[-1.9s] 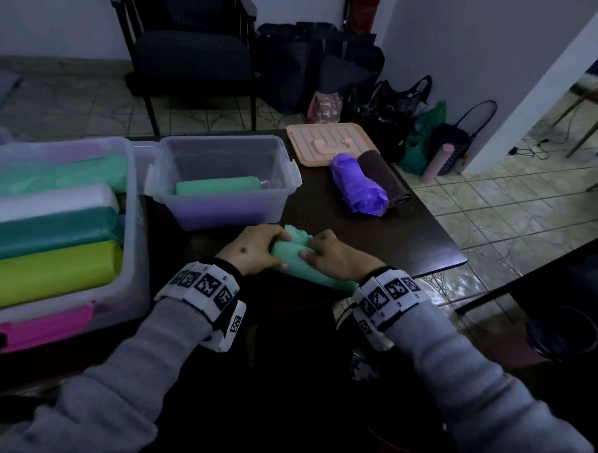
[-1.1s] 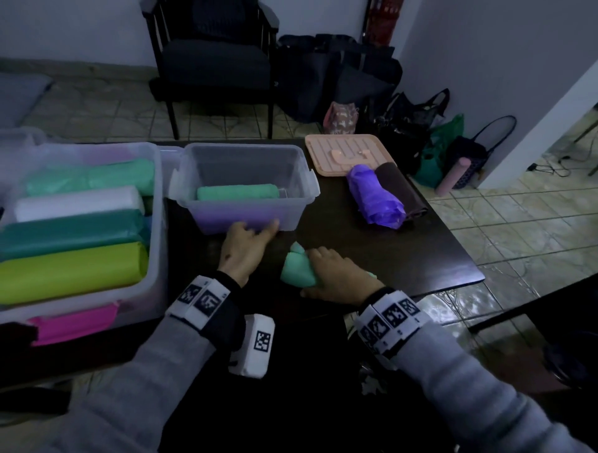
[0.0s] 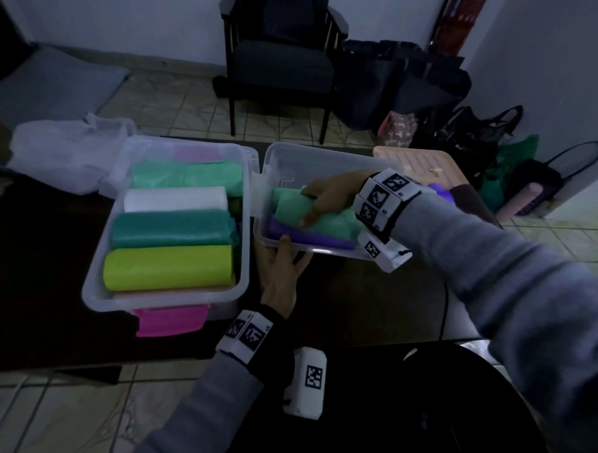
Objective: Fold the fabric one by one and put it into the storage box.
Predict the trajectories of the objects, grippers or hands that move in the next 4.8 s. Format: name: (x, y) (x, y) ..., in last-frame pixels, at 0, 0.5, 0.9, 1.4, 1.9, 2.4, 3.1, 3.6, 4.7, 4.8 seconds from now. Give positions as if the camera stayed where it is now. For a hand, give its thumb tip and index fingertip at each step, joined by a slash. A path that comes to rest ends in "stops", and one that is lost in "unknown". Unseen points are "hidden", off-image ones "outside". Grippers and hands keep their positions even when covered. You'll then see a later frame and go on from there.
mint green fabric roll: (318, 217) (310, 197) (309, 202) (309, 202) (315, 200) stops
purple fabric roll: (441, 194) (441, 194) (441, 194) (441, 194) (441, 194) (441, 194) (440, 213) (413, 244) (402, 285) (402, 281)
left hand: (286, 236)/(268, 217) (286, 233)/(261, 211) (287, 228)/(258, 209) (288, 228)/(260, 208) (287, 223)/(259, 208) (285, 203)/(263, 203) (400, 296)/(380, 266) (393, 302)/(381, 271) (385, 295)/(377, 248) (379, 285)/(369, 244)
right hand: (296, 226)/(300, 206) (295, 210)/(296, 180) (297, 219)/(296, 179) (295, 207)/(290, 181) (343, 173)/(334, 152) (386, 197)/(385, 196) (440, 227)/(462, 219) (431, 269)/(436, 240) (410, 303)/(406, 268) (413, 297)/(411, 262)

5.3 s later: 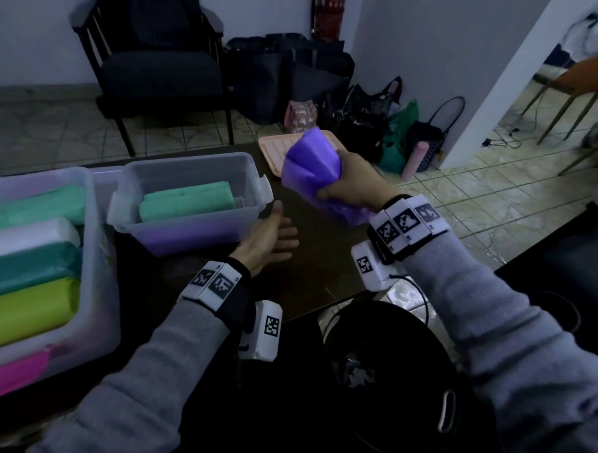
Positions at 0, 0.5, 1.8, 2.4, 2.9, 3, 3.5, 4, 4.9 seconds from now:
purple fabric roll: (321, 177) (322, 239) (333, 246) (316, 243) (319, 231) (320, 231) (315, 253) (312, 257) (312, 257)
left hand: (283, 202)/(293, 219) (327, 267)/(309, 239) (310, 254)/(313, 245) (296, 237)/(302, 235) (312, 165)/(309, 168) (304, 155)/(303, 160) (308, 236)/(308, 223) (306, 245)/(306, 223) (306, 260)/(302, 245)
right hand: (317, 193)/(327, 166) (327, 226)/(329, 225) (340, 284)/(333, 256) (327, 287)/(327, 250) (322, 290)/(308, 248) (323, 289)/(309, 250) (325, 291)/(310, 254) (316, 294)/(304, 255) (310, 254)/(315, 258)

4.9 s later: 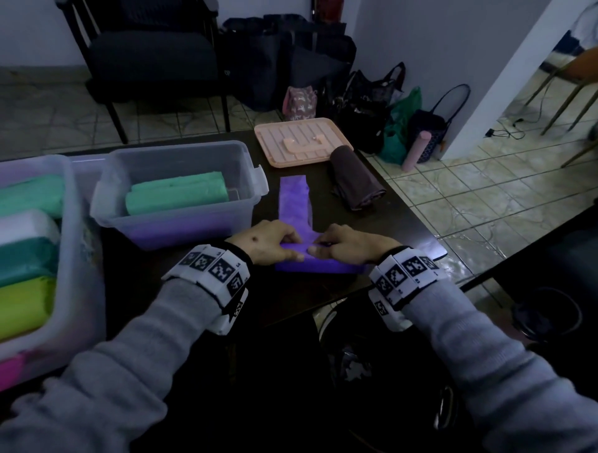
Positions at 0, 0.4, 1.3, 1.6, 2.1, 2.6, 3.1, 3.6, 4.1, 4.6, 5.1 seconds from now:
purple fabric roll: (308, 254) (307, 251) (301, 257) (301, 264) (300, 253) (293, 252) (286, 243) (195, 158) (158, 171) (165, 166) (170, 170)
left hand: (303, 256)/(299, 240) (297, 250)/(301, 229) (286, 268)/(292, 243) (281, 252)/(287, 248) (285, 261)/(284, 237) (277, 261)/(280, 243) (229, 212)/(222, 232) (145, 212)/(116, 213) (149, 234)/(118, 226) (152, 234)/(120, 225) (143, 217)/(106, 217)
right hand: (307, 249)/(312, 253) (304, 236)/(317, 246) (302, 264)/(296, 240) (297, 258)/(298, 251) (295, 273)/(293, 239) (280, 280)/(285, 239) (273, 262)/(271, 235) (175, 179)/(181, 143) (137, 180)/(132, 152) (156, 177)/(136, 150) (207, 163)/(188, 128)

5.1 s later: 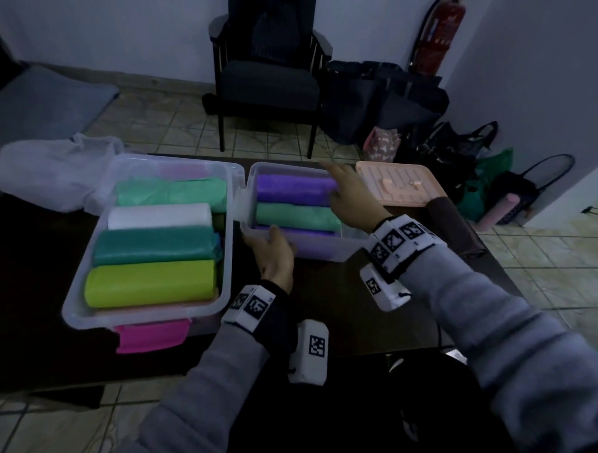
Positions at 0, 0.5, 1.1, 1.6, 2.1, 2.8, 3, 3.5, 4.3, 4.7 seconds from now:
dark brown fabric roll: (454, 225) (448, 221) (445, 226) (455, 182) (420, 283) (412, 293) (414, 294) (407, 301) (415, 285) (413, 284)
left hand: (273, 226)/(241, 219) (381, 246)/(372, 248) (427, 325)/(402, 285) (413, 290)/(404, 282) (395, 263)/(390, 267) (432, 222)/(416, 223) (427, 197)/(420, 196) (421, 277)/(411, 252) (420, 273)/(422, 269) (400, 296)/(411, 266)
right hand: (336, 192)/(327, 160) (454, 223)/(453, 219) (444, 242)/(461, 235) (472, 214)/(482, 180) (438, 315)/(425, 273) (422, 333)/(411, 289) (422, 333)/(411, 290) (424, 334)/(417, 296) (424, 289)/(420, 285) (423, 277)/(426, 267)

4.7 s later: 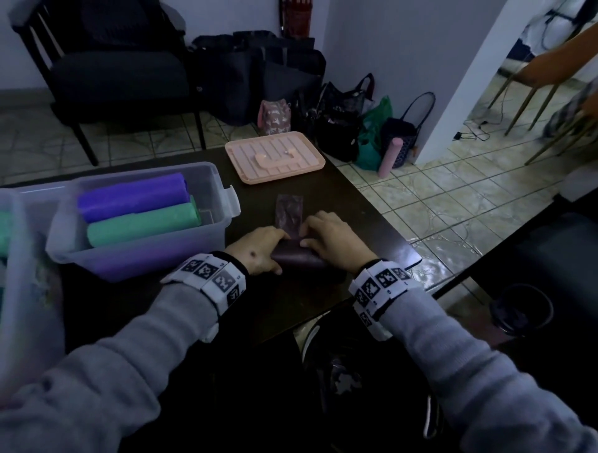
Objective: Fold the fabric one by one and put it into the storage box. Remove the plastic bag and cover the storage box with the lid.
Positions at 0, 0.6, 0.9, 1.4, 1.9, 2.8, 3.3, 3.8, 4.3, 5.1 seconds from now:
dark brown fabric roll: (299, 254) (286, 265) (280, 269) (274, 274) (277, 273) (238, 272) (129, 204) (116, 228) (129, 229) (129, 229)
left hand: (280, 273)/(289, 238) (271, 284)/(280, 257) (266, 283)/(273, 266) (262, 271)/(266, 258) (244, 293)/(257, 260) (177, 246)/(186, 265) (48, 252)/(46, 254) (40, 250)/(72, 247) (71, 247)/(93, 258) outside
right hand: (298, 246)/(302, 235) (282, 279)/(285, 271) (278, 280)/(287, 259) (273, 291)/(272, 260) (292, 249)/(282, 244) (241, 289)/(233, 262) (142, 214)/(142, 183) (125, 228)/(117, 217) (114, 222)/(117, 197) outside

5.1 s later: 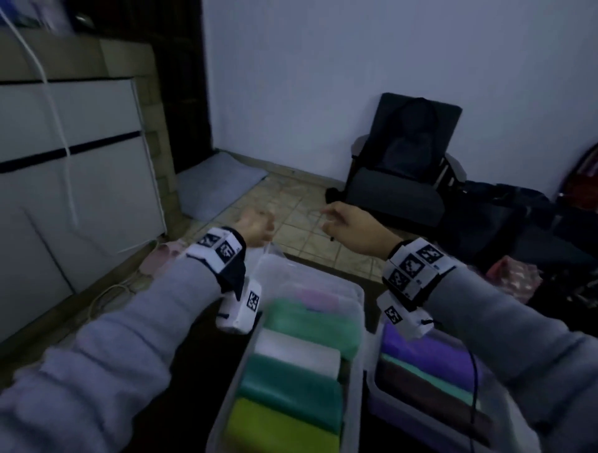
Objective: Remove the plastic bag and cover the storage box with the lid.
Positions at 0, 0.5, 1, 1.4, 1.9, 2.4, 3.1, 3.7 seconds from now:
white plastic bag: (260, 259) (240, 257) (234, 260) (263, 221) (331, 198) (438, 302) outside outside
left hand: (272, 217)/(274, 227) (262, 259)/(253, 265) (258, 266)/(257, 266) (255, 268)/(250, 265) (248, 276)/(238, 271) (318, 244)/(314, 236) outside outside
right hand: (315, 222)/(317, 212) (279, 238)/(283, 231) (263, 246)/(267, 249) (293, 213)/(293, 217) (360, 189)/(354, 193) (489, 293)/(480, 297) outside outside

